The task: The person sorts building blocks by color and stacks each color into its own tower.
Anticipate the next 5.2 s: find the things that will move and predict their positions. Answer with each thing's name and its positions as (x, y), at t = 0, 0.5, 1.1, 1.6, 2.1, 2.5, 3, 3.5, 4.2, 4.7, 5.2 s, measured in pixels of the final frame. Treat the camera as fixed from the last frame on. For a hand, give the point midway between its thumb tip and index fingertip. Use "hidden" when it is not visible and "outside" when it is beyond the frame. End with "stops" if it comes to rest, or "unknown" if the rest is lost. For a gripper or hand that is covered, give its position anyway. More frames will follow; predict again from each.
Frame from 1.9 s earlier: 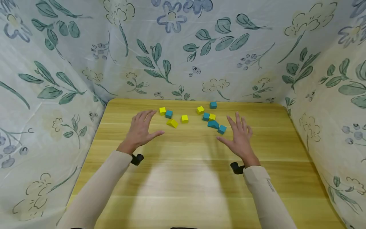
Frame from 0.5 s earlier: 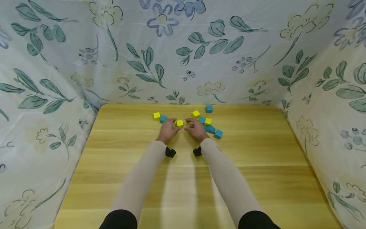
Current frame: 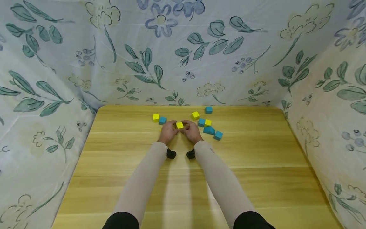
yellow cube: (180, 126) (180, 129) (166, 147) (156, 155) stops
left hand: (180, 126) (181, 130) (167, 147) (157, 156) stops
right hand: (183, 126) (184, 130) (171, 148) (161, 156) (160, 157) (168, 155) (210, 126) (212, 122) (211, 124) (212, 123) (212, 120)

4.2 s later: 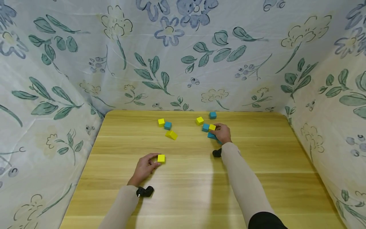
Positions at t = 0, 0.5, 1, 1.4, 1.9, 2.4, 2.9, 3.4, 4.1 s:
yellow cube: (212, 128) (213, 127) (213, 124) (197, 140) (176, 155) (170, 158) stops
right hand: (216, 128) (216, 128) (216, 124) (199, 141) (178, 156) (171, 159) (170, 159) (170, 160) (178, 159)

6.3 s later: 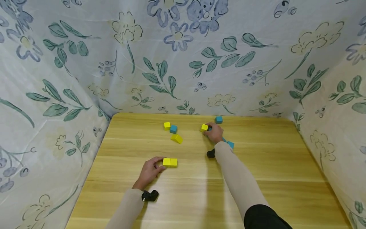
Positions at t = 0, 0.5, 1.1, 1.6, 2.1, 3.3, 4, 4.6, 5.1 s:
yellow cube: (204, 128) (201, 129) (185, 147) (172, 157) (168, 160) stops
right hand: (208, 129) (203, 130) (186, 148) (174, 159) (169, 162) (168, 162) (187, 148) (171, 126) (168, 126)

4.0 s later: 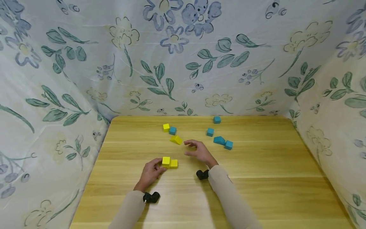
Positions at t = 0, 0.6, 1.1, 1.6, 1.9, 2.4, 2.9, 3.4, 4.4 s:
yellow cube: (166, 127) (166, 127) (165, 127) (165, 127) (164, 127) (171, 136) (176, 156) (176, 161) (174, 161)
right hand: (186, 148) (170, 127) (167, 128) (169, 127) (167, 127) (174, 137) (179, 156) (178, 162) (177, 161)

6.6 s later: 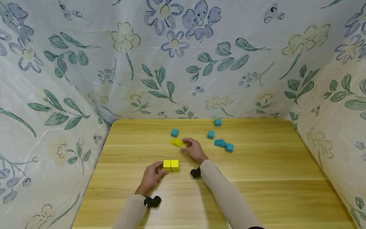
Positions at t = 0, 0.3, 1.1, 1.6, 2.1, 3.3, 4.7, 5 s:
yellow triangular block: (177, 142) (178, 142) (177, 142) (179, 144) (180, 146) (170, 161) stops
right hand: (184, 145) (180, 143) (181, 143) (182, 144) (183, 147) (172, 163) (173, 163) (175, 163)

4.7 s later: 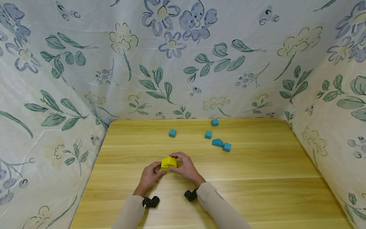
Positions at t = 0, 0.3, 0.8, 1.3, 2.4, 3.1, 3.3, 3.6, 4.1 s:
blue cube: (227, 147) (227, 147) (227, 147) (227, 147) (228, 147) (228, 150) (227, 152) (217, 161) (200, 170)
left hand: (168, 168) (165, 168) (163, 191) (203, 195) (231, 148) (229, 152) (227, 154) (217, 162) (200, 172)
right hand: (171, 163) (174, 163) (196, 170) (224, 175) (233, 150) (232, 152) (230, 154) (219, 162) (203, 171)

